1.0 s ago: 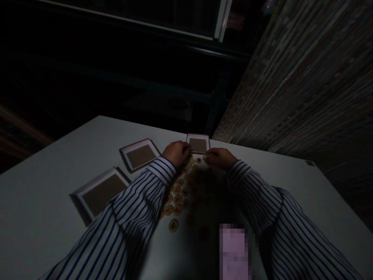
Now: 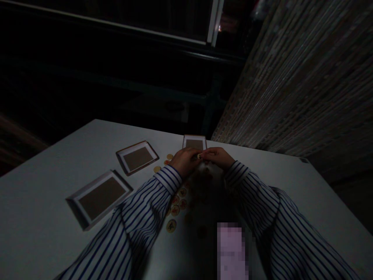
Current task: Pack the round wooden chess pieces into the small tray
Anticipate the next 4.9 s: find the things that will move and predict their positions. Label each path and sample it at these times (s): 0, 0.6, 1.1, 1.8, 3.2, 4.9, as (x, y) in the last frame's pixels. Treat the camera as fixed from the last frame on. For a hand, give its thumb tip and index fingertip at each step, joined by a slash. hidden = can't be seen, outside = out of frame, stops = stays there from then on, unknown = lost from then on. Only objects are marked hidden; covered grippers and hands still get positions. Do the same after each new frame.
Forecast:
left hand: (201, 159)/(203, 154) (181, 164)/(182, 161) (187, 166)/(186, 168) (186, 154)/(186, 154) (163, 159)/(165, 158) (186, 160)/(186, 154)
right hand: (201, 156)/(200, 157) (200, 166)/(200, 166) (200, 167)/(202, 168) (204, 158)/(201, 157) (187, 168)/(186, 166) (191, 154)/(189, 157)

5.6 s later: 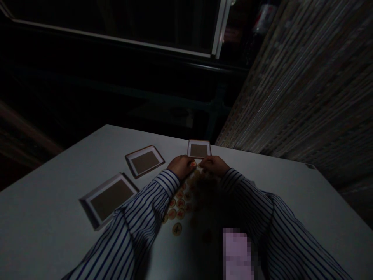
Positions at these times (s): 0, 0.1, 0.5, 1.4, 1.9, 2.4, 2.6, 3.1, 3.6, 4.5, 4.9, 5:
left hand: (195, 166)/(196, 163) (196, 166)/(196, 166) (197, 167)/(196, 169) (195, 166)/(196, 164) (203, 170)/(202, 164) (205, 171)/(204, 168) (205, 175)/(205, 174) (205, 177)/(202, 178) (178, 166)/(178, 163) (150, 174)/(156, 168) stops
right hand: (202, 164)/(201, 166) (205, 169)/(203, 170) (203, 179)/(203, 177) (203, 180)/(201, 178) (206, 166)/(206, 166) (208, 167)/(208, 169) (211, 168)/(211, 170) (212, 172)/(212, 173) (203, 173)/(201, 173) (163, 175)/(163, 170) (161, 178)/(162, 173) (161, 178)/(163, 172)

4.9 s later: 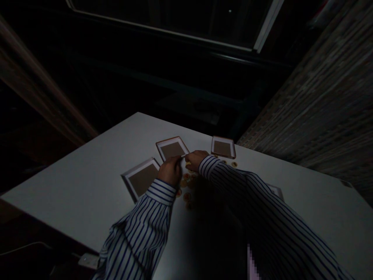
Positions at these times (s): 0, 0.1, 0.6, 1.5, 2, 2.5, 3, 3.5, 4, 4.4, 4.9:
left hand: (178, 163)/(182, 157) (177, 163)/(181, 157) (187, 164)/(186, 156) (185, 167)/(184, 168) (183, 162)/(182, 158) (188, 155)/(189, 149) (200, 151)/(198, 145) (200, 152)/(198, 153) (196, 151)/(196, 153) (200, 161)/(202, 159) (199, 166)/(198, 167)
right hand: (187, 168)/(187, 163) (187, 167)/(187, 162) (187, 158)/(183, 161) (209, 162)/(207, 162) (200, 155)/(197, 154) (196, 148)/(195, 149) (200, 146)/(196, 148) (210, 154)/(206, 153) (212, 155)/(209, 156) (216, 157)/(213, 157) (219, 160)/(216, 161)

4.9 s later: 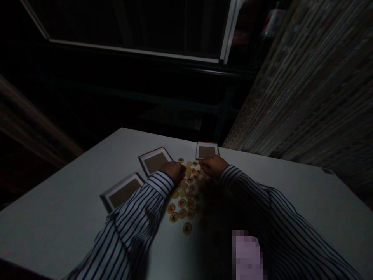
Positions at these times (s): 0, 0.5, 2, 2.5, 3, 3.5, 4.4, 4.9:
left hand: (183, 175)/(183, 176) (184, 175)/(183, 175) (166, 169)/(164, 166) (161, 186)/(165, 184) (173, 198)/(176, 197) (177, 199)/(179, 196) (167, 192)/(169, 184) (160, 190)/(161, 188)
right hand: (203, 166)/(201, 167) (205, 167)/(203, 169) (182, 173)/(180, 167) (181, 176)/(181, 173) (181, 175)/(183, 175) (188, 177)/(187, 175) (170, 195)/(167, 185) (174, 198)/(171, 191)

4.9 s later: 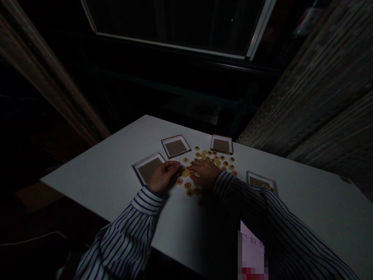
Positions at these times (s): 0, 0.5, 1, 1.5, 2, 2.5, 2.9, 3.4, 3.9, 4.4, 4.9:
left hand: (182, 165)/(181, 165) (184, 167)/(182, 166) (193, 162)/(193, 161) (199, 164)/(200, 163) (206, 167)/(205, 161) (212, 163)/(211, 160) (213, 167)/(211, 168) (213, 168)/(210, 170) (213, 167)/(212, 166) (223, 158)/(222, 154) (223, 159)/(221, 161)
right hand: (191, 176)/(188, 170) (191, 180)/(191, 177) (220, 166)/(218, 165) (211, 170)/(211, 168) (212, 160)/(211, 161) (212, 159)/(212, 160) (227, 158)/(226, 159) (218, 161)/(220, 161) (217, 161)/(219, 160) (222, 154)/(220, 155) (230, 154)/(229, 155)

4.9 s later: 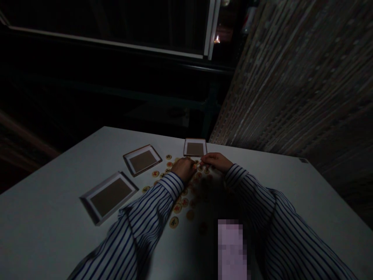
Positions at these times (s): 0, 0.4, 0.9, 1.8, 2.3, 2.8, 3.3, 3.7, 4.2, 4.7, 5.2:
round wooden chess piece: hidden hidden hidden (194, 166) (189, 164) (192, 167) (207, 175) (221, 174) (235, 162) (237, 164) (242, 164)
left hand: (196, 166)/(195, 168) (197, 167)/(195, 170) (195, 172)/(194, 172) (194, 169)/(194, 168) (189, 164)/(189, 167) (193, 166)/(195, 169) (208, 173)/(207, 174) (223, 172)/(220, 171) (237, 161)/(233, 160) (238, 165)/(235, 164) (242, 164)/(238, 165)
right hand: (202, 160)/(201, 161) (206, 162)/(206, 163) (206, 164)/(205, 164) (205, 163)/(204, 164) (193, 169)/(190, 163) (193, 172)/(189, 165) (231, 169)/(226, 162) (247, 173)/(240, 165) (254, 171)/(247, 163) (243, 169)/(236, 164) (245, 169)/(240, 163)

